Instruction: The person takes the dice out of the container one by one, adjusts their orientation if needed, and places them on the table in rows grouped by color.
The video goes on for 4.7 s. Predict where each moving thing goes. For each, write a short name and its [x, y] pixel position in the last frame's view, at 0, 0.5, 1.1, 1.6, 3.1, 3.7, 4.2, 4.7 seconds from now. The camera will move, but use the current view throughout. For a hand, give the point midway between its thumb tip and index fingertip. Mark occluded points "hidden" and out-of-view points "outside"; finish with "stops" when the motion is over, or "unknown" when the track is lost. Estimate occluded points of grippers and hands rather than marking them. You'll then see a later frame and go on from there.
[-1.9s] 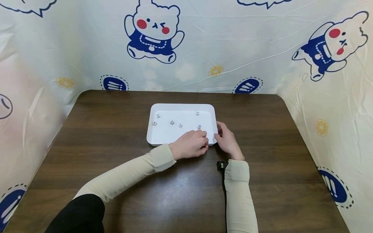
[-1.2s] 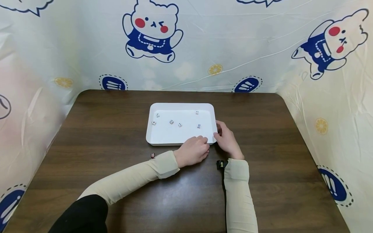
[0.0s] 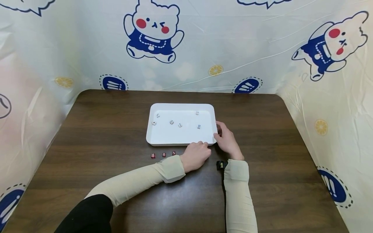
left hand: [199, 155] [199, 154] [193, 146] [146, 129] [141, 132] stops
right hand: [210, 127] [210, 127] [210, 127] [210, 128] [191, 127] [193, 129] stops

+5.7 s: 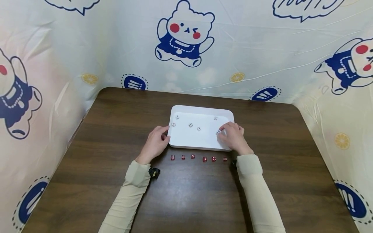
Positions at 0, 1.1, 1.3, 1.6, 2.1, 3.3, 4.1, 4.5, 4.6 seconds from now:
white die: [219, 132] [211, 140] [209, 142] [204, 145] [193, 152] [173, 170] stops
right hand: [214, 133] [206, 143] [204, 144] [199, 148] [189, 154] [169, 171] stops

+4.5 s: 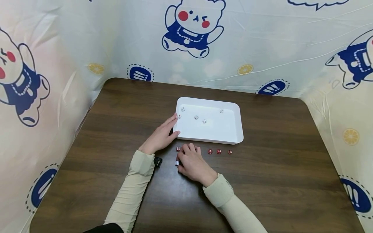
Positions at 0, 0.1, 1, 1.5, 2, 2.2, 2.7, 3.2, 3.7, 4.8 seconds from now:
right hand: [173, 165] [173, 165] [178, 155] [186, 124] [177, 117] [176, 118] [175, 118] [175, 118] [175, 117] [180, 119]

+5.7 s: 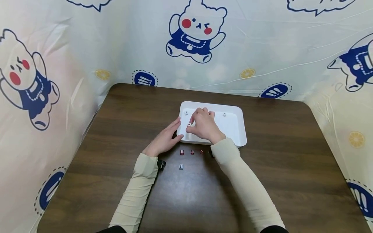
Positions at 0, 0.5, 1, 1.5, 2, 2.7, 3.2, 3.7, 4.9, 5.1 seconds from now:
white die: [189, 125] [190, 131] [191, 141] [192, 153] [193, 162] [193, 166] stops
right hand: [184, 127] [186, 134] [187, 144] [189, 155] [190, 164] [189, 168] [189, 168] [189, 166] [186, 112] [184, 111]

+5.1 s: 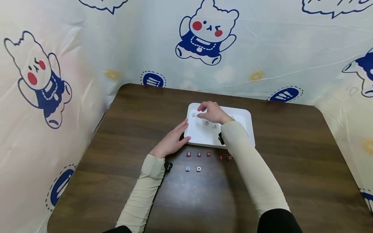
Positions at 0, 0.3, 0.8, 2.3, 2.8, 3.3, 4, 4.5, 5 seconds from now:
white die: [194, 115] [194, 115] [194, 115] [193, 115] [194, 115] [199, 114] [206, 120] [207, 126] [212, 133]
right hand: [192, 113] [190, 113] [189, 114] [188, 117] [189, 117] [193, 115] [200, 121] [202, 127] [208, 134]

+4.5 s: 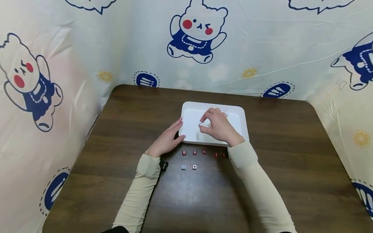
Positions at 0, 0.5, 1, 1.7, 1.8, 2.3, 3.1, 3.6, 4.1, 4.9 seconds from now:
white die: [200, 124] [205, 131] [208, 140] [208, 153] [207, 155] [206, 162] [205, 165] stops
right hand: [196, 125] [201, 132] [203, 143] [204, 155] [203, 157] [203, 164] [202, 167] [201, 167] [201, 167] [200, 157]

